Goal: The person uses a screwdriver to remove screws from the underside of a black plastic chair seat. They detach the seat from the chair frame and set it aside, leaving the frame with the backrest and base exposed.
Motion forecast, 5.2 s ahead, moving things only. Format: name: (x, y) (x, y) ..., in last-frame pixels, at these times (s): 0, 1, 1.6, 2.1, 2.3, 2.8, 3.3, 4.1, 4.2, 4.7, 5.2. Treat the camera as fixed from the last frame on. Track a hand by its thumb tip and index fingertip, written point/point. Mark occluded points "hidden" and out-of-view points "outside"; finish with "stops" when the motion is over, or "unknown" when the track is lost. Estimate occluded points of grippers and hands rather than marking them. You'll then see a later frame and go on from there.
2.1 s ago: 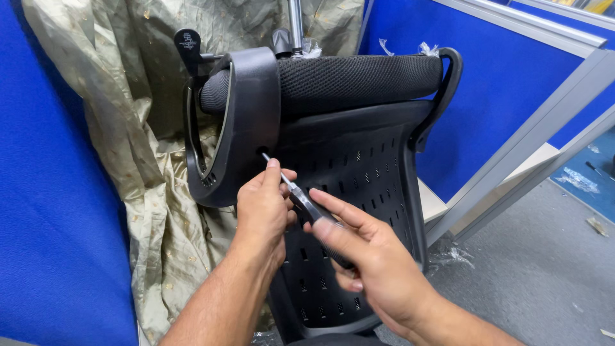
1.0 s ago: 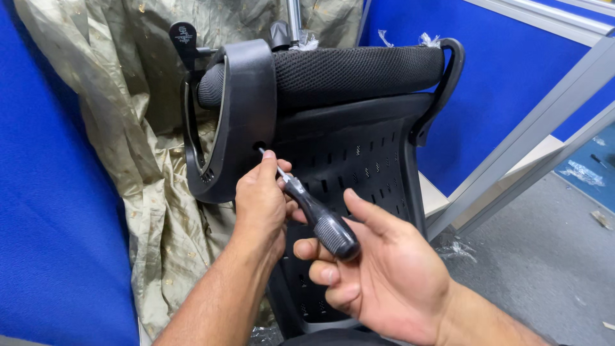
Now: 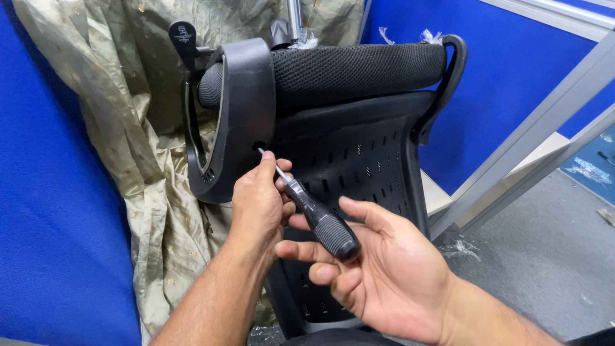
black-handled screwdriver: (302, 198) (290, 209) (291, 207) (292, 206) (298, 206) (297, 204) (297, 201) (306, 197) (300, 195) (298, 205) (296, 208)
right hand: (347, 207)/(295, 225) (321, 222)/(293, 242) (327, 228)/(294, 217) (330, 227)/(289, 243) (304, 239)/(305, 211) (302, 239)/(303, 214) (319, 226)/(301, 220) (347, 200)/(307, 212) (349, 210)/(298, 215) (337, 215)/(296, 226) (330, 216)/(294, 225)

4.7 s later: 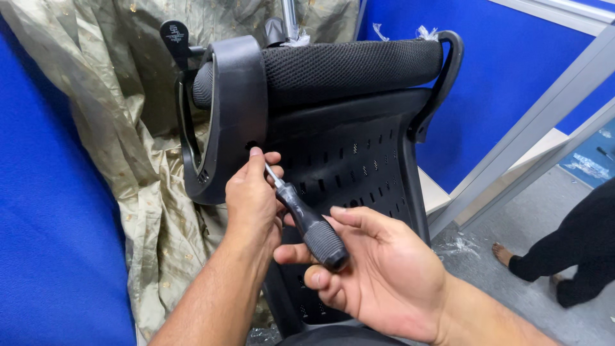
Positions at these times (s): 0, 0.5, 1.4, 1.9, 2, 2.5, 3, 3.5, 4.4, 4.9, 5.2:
left hand: (255, 146)/(277, 158) (256, 148)/(279, 159) (252, 153)/(275, 165) (253, 149)/(275, 157) (257, 148)/(276, 162) (255, 151)/(275, 153) (255, 150)/(276, 150) (250, 146)/(267, 150) (258, 146)/(276, 162) stops
right hand: (331, 213)/(291, 225) (324, 214)/(289, 224) (291, 260)/(290, 250) (296, 234)/(293, 221) (296, 243)/(297, 230) (310, 232)/(307, 222) (330, 215)/(293, 215) (339, 219)/(289, 217) (305, 241)/(309, 201) (310, 245)/(296, 219) (323, 246)/(281, 232)

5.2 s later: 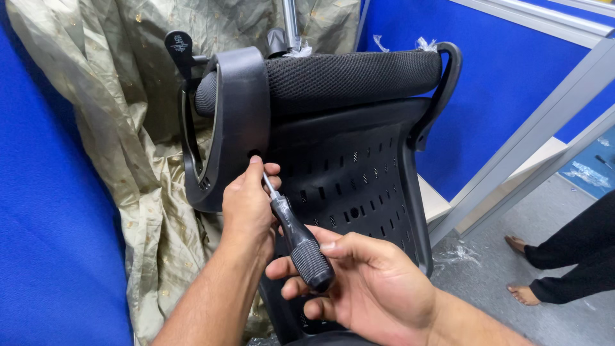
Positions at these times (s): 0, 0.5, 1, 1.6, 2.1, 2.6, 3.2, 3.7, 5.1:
black-handled screwdriver: (287, 218) (292, 225) (352, 208) (316, 155) (345, 218) (433, 216) (438, 235) (388, 222) (312, 256)
black slotted plastic chair panel: (341, 210) (341, 210) (341, 210) (342, 215) (334, 226) (343, 228) (351, 238) (351, 230) (351, 230)
small metal screw: hidden hidden hidden hidden hidden hidden hidden (375, 255) (396, 213)
left hand: (255, 159)/(276, 172) (256, 167)/(279, 180) (220, 151)/(205, 136) (259, 232)/(245, 247) (258, 237)/(242, 259) (255, 244)/(234, 269) (259, 258)/(229, 276) (358, 219)/(376, 229) (329, 254)/(331, 263)
right hand: (322, 251)/(281, 237) (320, 271)/(295, 240) (333, 238)/(345, 240) (320, 166)/(310, 131) (345, 235)/(346, 223) (429, 233)/(436, 222) (438, 250)/(439, 239) (412, 244)/(389, 222) (402, 212)/(397, 206)

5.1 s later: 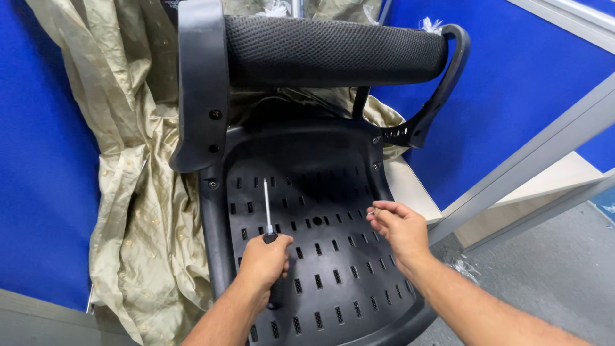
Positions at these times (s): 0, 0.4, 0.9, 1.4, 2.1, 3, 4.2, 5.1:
black-handled screwdriver: (270, 236) (287, 234) (289, 227) stops
small metal screw: (372, 211) (374, 182) (376, 156) hidden hidden hidden (377, 153) (376, 154)
left hand: (288, 238)/(289, 248) (306, 250)/(281, 207) stops
right hand: (377, 211)/(375, 205) (393, 165)/(393, 159) (377, 157)/(379, 151) (373, 155)/(377, 152) (369, 156)/(380, 156) (368, 157)/(378, 151) (370, 156)/(376, 148) (369, 157)/(378, 154)

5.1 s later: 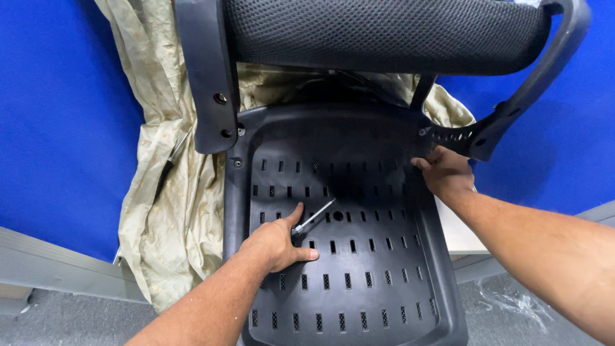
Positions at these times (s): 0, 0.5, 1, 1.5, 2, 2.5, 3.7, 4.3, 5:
black slotted plastic chair panel: (337, 225) (337, 225) (337, 225) (337, 225) (337, 225) (337, 225) (337, 225) (337, 225) (335, 241)
small metal screw: (424, 162) (424, 161) (422, 161) (422, 160) (422, 159) hidden hidden (420, 160) (446, 334)
left hand: (316, 260)/(297, 203) (316, 259)/(297, 202) (317, 257)/(298, 201) (318, 257)/(299, 201) (317, 258)/(299, 201) (317, 258)/(299, 201) (317, 259)/(299, 202) (318, 259)/(298, 201) (305, 273)/(296, 209)
right hand: (416, 163)/(429, 162) (414, 164)/(431, 163) (416, 159)/(426, 154) (413, 165)/(428, 165) (414, 158)/(428, 150) (415, 162)/(426, 162) (413, 161)/(430, 164) (416, 162)/(426, 159) (416, 210)/(449, 190)

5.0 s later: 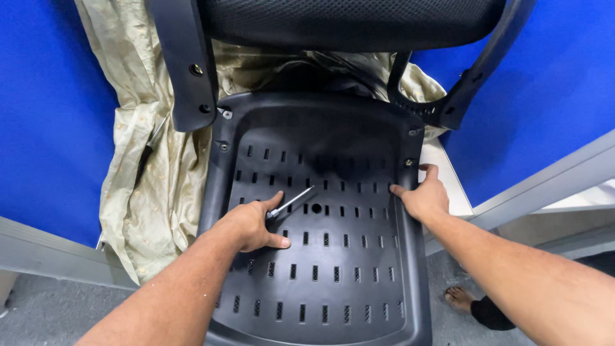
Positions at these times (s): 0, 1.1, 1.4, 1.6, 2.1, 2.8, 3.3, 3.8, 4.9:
black-handled screwdriver: (272, 214) (140, 210) (150, 174) (173, 206) (314, 237) (352, 245) (328, 221) stops
black slotted plastic chair panel: (315, 219) (304, 227) (291, 217) (285, 213) (275, 203) stops
left hand: (286, 249)/(277, 190) (179, 200)/(164, 226) (180, 178)/(158, 187) (197, 208)/(183, 204) (334, 237)/(345, 233) (376, 246)/(381, 239) (335, 227)/(334, 201) (332, 227)/(334, 199) (330, 229)/(332, 199)
right hand: (393, 189)/(424, 169) (394, 267)/(426, 272) (363, 280)/(369, 294) (359, 274)/(360, 287) (378, 285)/(380, 290) (383, 264)/(379, 263) (427, 264)/(435, 262) (419, 257)/(426, 257) (404, 262)/(420, 257)

